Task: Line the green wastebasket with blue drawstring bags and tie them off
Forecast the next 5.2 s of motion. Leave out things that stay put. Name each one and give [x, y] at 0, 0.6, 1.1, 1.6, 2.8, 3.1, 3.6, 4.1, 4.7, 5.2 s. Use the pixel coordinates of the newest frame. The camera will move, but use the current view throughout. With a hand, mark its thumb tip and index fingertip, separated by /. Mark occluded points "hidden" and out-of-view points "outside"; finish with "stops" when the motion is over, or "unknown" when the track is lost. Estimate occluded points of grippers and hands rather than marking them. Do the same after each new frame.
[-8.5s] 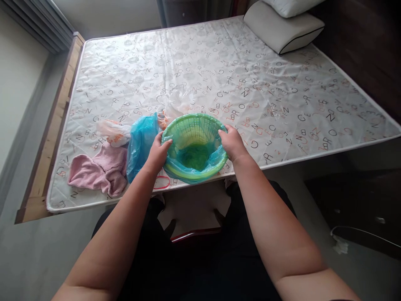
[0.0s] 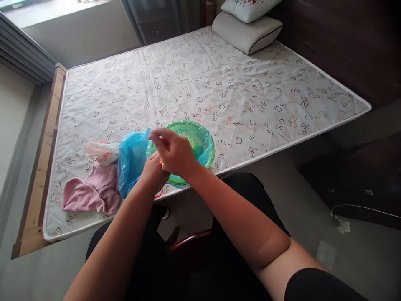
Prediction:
green plastic wastebasket: [193, 146] [193, 146] [193, 146] [180, 154] [159, 165] [157, 162] [163, 159] stops
blue drawstring bag: [202, 152] [202, 152] [202, 152] [182, 169] [163, 175] [164, 171] [164, 165] [154, 160] [157, 159] [162, 157]
blue drawstring bag: [132, 159] [132, 159] [132, 159] [121, 143] stops
right hand: [150, 134]/[151, 138] [208, 109]/[199, 111] [208, 119]/[204, 118] [198, 134]/[202, 131] [185, 148]/[188, 142] [191, 138]/[190, 130] [184, 140]/[175, 134] [173, 155]/[160, 148] [166, 141]/[167, 127] [174, 106]/[179, 114]

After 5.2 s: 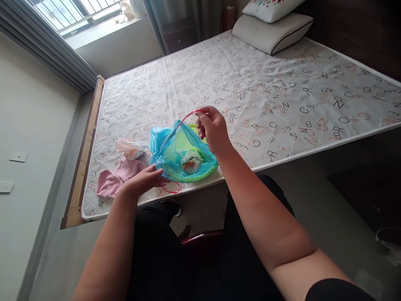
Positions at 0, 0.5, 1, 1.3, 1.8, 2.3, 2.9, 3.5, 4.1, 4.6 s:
green plastic wastebasket: [191, 153] [191, 153] [191, 153] [191, 153] [190, 152] [196, 129] stops
blue drawstring bag: [182, 153] [179, 149] [178, 152] [175, 154] [182, 154] [187, 143] [189, 132] [191, 125] [195, 133] [189, 142]
left hand: [166, 170]/[168, 166] [156, 153]/[155, 155] [154, 151]/[154, 158] [149, 153]/[150, 161] [159, 146]/[158, 153] [163, 157]/[158, 158] [123, 132]/[122, 123] [131, 132]/[133, 125] [137, 142]/[141, 131] [168, 129]/[182, 132]
right hand: [195, 108]/[198, 115] [206, 102]/[207, 109] [216, 99]/[216, 108] [206, 104]/[206, 111] [212, 135]/[211, 135] [230, 125]/[231, 122] [227, 113]/[230, 111] [243, 105]/[235, 98] [234, 102]/[229, 101] [190, 132]/[191, 116]

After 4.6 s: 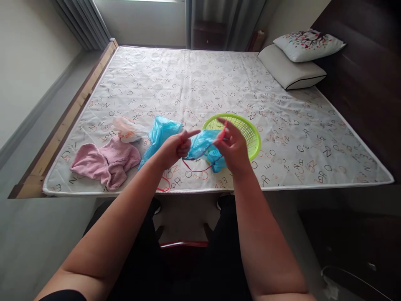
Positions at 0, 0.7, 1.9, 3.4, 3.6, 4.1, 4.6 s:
blue drawstring bag: [206, 146] [218, 142] [206, 143] [211, 143] [210, 142] [210, 141] [206, 138]
left hand: [188, 126]/[199, 133] [203, 148]/[204, 147] [184, 137]/[178, 139] [168, 124]/[163, 131] [151, 117]/[150, 124] [156, 120]/[156, 118] [161, 122]/[166, 122]
right hand: [214, 137]/[216, 121] [187, 160]/[187, 144] [235, 126]/[239, 135] [258, 123]/[263, 137] [258, 122]/[262, 137] [262, 124]/[263, 136] [251, 127]/[241, 133]

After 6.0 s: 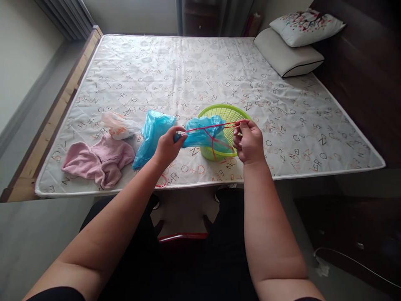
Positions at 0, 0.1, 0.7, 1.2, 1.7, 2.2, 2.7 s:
left hand: [187, 138]/[185, 133] [184, 134]/[183, 129] [188, 138]/[186, 132] [160, 112]/[163, 123] [176, 135]/[179, 131] [175, 125]/[182, 128] [173, 128]/[175, 123]
right hand: [239, 115]/[237, 126] [243, 113]/[239, 125] [244, 112]/[227, 124] [216, 139]/[216, 133] [243, 126]/[243, 115] [195, 142]/[201, 147] [209, 137]/[210, 126]

